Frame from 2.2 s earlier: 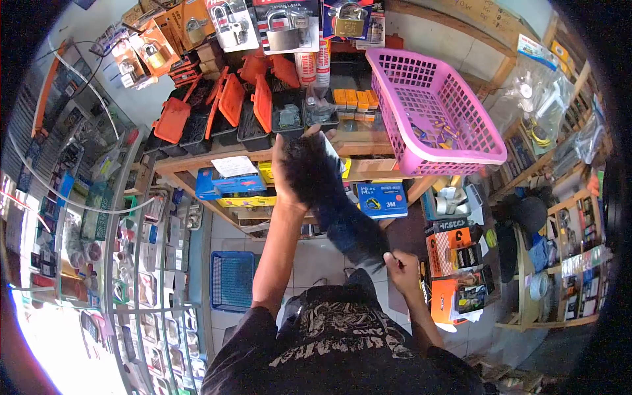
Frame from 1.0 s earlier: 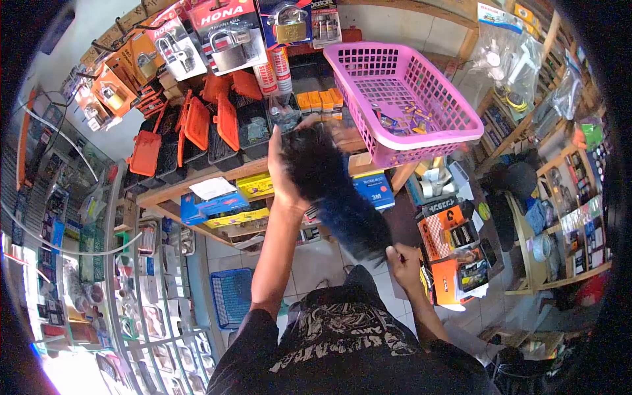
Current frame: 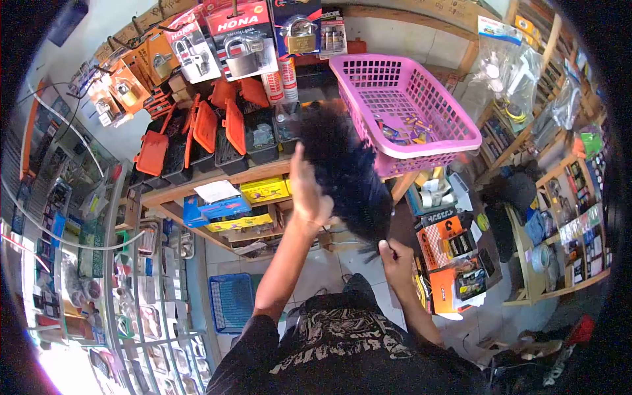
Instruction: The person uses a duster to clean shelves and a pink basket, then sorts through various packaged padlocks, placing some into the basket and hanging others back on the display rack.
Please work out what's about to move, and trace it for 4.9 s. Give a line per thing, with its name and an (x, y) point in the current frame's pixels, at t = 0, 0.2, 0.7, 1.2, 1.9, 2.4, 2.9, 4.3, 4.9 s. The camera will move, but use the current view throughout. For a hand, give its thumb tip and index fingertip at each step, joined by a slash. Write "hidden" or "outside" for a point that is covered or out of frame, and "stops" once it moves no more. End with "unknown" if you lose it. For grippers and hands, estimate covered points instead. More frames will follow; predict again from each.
black and blue feather duster: (351, 183) (330, 209) (328, 204) (452, 130) (418, 114) (418, 114) (418, 114) (418, 114) (430, 95)
small brass padlock on dark blue card: hidden (292, 144) (294, 144) (263, 185) (292, 200) (372, 136) (399, 8) (340, 2) outside
left hand: (298, 143)/(326, 128) (254, 134)/(295, 118) (250, 144)/(283, 127) (229, 170)/(250, 155) (261, 177)/(284, 163) (362, 125)/(343, 94) (392, 24)/(383, 29) (333, 17)/(330, 19) (388, 112)/(382, 106)
right hand: (381, 244)/(391, 258) (375, 261)/(385, 272) (380, 258)/(389, 268) (487, 195)/(491, 204) (414, 122)/(422, 107) (376, 160)/(374, 133) (421, 14)/(400, 10) (355, 5)/(353, 16) (455, 118)/(447, 108)

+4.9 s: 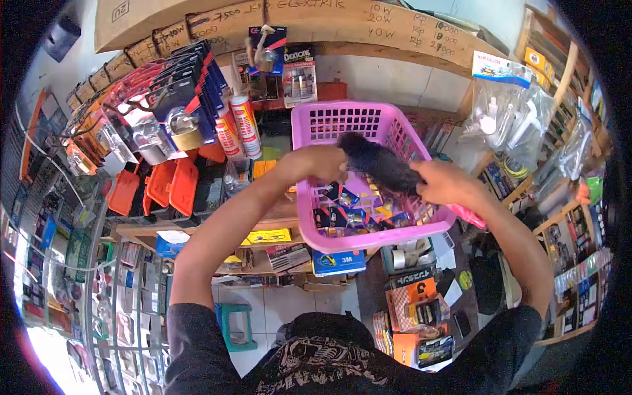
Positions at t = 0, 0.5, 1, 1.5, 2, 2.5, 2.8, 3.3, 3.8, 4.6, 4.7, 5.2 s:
black and blue feather duster: (387, 168) (422, 153) (446, 150) (345, 221) (264, 279) (255, 274) (253, 269) (245, 281) (242, 279) (274, 261) (273, 260) (243, 294)
small brass padlock on dark blue card: (331, 190) (334, 192) (352, 167) (241, 237) (189, 239) hidden hidden hidden hidden (217, 273) (218, 272) hidden
left hand: (344, 179)/(341, 169) (322, 200)/(337, 182) (342, 163)/(335, 157) (219, 214)/(234, 205) (174, 242)/(204, 216) (151, 268)/(183, 233) (146, 278)/(169, 244) (139, 281)/(159, 252) (153, 265)/(177, 236) (198, 272)/(206, 262) (199, 270)/(206, 259) (184, 270)/(202, 245)
right hand: (422, 193)/(416, 177) (454, 185)/(449, 170) (479, 209)/(479, 186) (400, 289)/(401, 291) (346, 303)/(334, 293) (331, 307)/(319, 300) (321, 307)/(315, 306) (317, 302)/(303, 294) (319, 300)/(319, 301) (325, 296)/(337, 302) (325, 297)/(336, 303) (307, 310)/(308, 310)

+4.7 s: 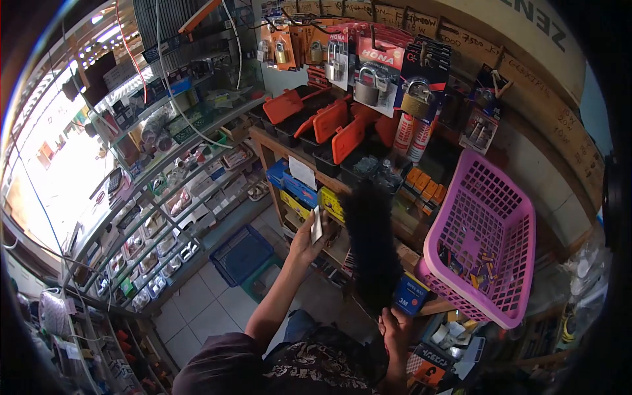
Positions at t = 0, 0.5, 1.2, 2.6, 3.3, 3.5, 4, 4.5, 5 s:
black and blue feather duster: (373, 250) (325, 256) (348, 234) (507, 244) (496, 240) stops
small brass padlock on dark blue card: (317, 225) hidden hidden (378, 242) (505, 165) (503, 141) (506, 114) (491, 124) (487, 98)
left hand: (306, 210)/(317, 207) (303, 198)/(333, 193) (319, 213)/(337, 209) (371, 219)/(391, 206) (494, 139)/(491, 145) (495, 117)/(482, 141) (496, 89)/(491, 112) (480, 111)/(481, 135) (473, 94)/(480, 110)
right hand: (383, 311)/(386, 322) (360, 309)/(360, 310) (358, 295)/(357, 297) (519, 281)/(524, 270) (502, 190)/(491, 193) (513, 151)/(496, 171) (522, 120)/(505, 140) (505, 130)/(489, 148) (494, 102)/(488, 108)

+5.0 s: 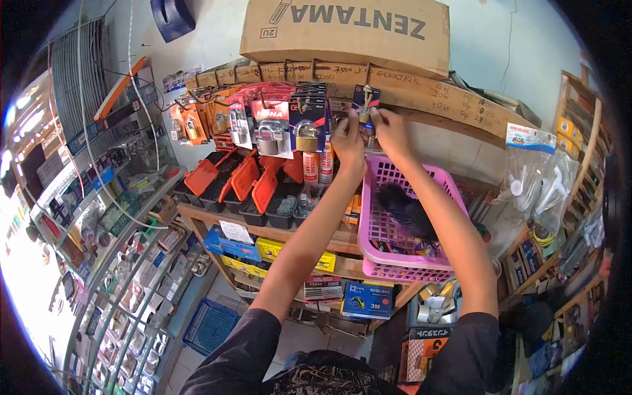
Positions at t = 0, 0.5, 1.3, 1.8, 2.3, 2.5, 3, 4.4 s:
black and blue feather duster: (410, 213) (410, 213) (410, 213) (410, 213) (410, 213) (410, 213) (410, 213) (319, 272)
small brass padlock on dark blue card: hidden hidden (396, 251) (392, 250) (390, 227) (391, 194) (382, 187) (295, 277)
left hand: (353, 112)/(363, 122) (353, 107)/(363, 123) (372, 207)/(371, 196) (371, 205)/(370, 197) (369, 206)/(368, 198) (372, 202)/(369, 193) (375, 183)/(378, 192) (296, 290)/(299, 271)
right hand: (372, 111)/(370, 117) (372, 107)/(372, 114) (408, 241)/(412, 237) (402, 254)/(403, 247) (401, 231)/(404, 221) (400, 208)/(404, 205) (412, 213)/(416, 198) (354, 327)/(355, 319)

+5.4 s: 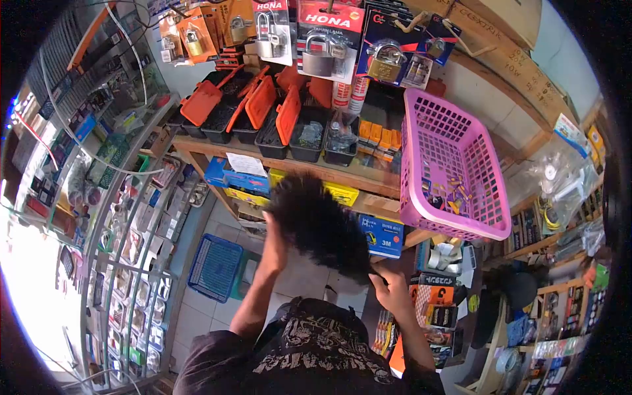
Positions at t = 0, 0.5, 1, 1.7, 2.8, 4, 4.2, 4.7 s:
black and blue feather duster: (322, 227) (326, 241) (326, 227) (317, 218) (309, 245) (299, 239) (308, 233) (313, 231)
small brass padlock on dark blue card: hidden hidden hidden (288, 219) (272, 196) hidden hidden hidden
left hand: (276, 218)/(285, 199) (262, 212)/(289, 204) (295, 245)/(292, 229) (283, 218)/(304, 205) (253, 193)/(292, 185) (292, 211)/(297, 196) (300, 216)/(309, 201) (284, 200)/(312, 199)
right hand: (372, 275)/(371, 266) (373, 281)/(373, 273) (370, 272)/(370, 264) (344, 272)/(346, 274) (346, 293)/(350, 297) (338, 285)/(336, 279) (340, 280)/(340, 281) (344, 283)/(343, 285)

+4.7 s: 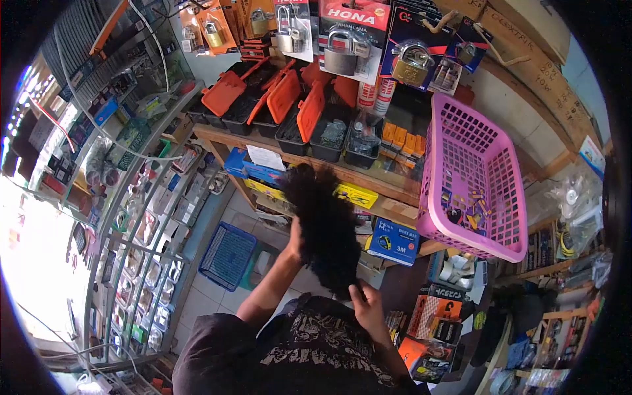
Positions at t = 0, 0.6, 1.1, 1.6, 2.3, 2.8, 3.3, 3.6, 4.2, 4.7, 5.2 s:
black and blue feather duster: (327, 232) (314, 245) (322, 239) (324, 220) (324, 224) (350, 234) (328, 232) (341, 227) (313, 230) (321, 224) (315, 231)
small brass padlock on dark blue card: hidden (290, 191) hidden hidden hidden (296, 202) (297, 205) (297, 207) hidden hidden hidden
left hand: (298, 199)/(328, 200) (268, 193)/(313, 185) (289, 223)/(314, 202) (283, 195)/(315, 187) (286, 193)/(320, 187) (276, 189)/(298, 184) (278, 189)/(311, 185) (275, 184)/(314, 177) (267, 186)/(302, 177) (273, 187)/(313, 181) (299, 198)/(328, 201)
right hand: (351, 288)/(351, 290) (344, 301)/(347, 306) (348, 290)/(349, 300) (352, 278)/(358, 285) (349, 278)/(349, 284) (374, 283)/(376, 297) (358, 284)/(366, 296) (364, 281)/(369, 288) (345, 281)/(348, 282) (340, 276)/(346, 282) (339, 276)/(343, 292)

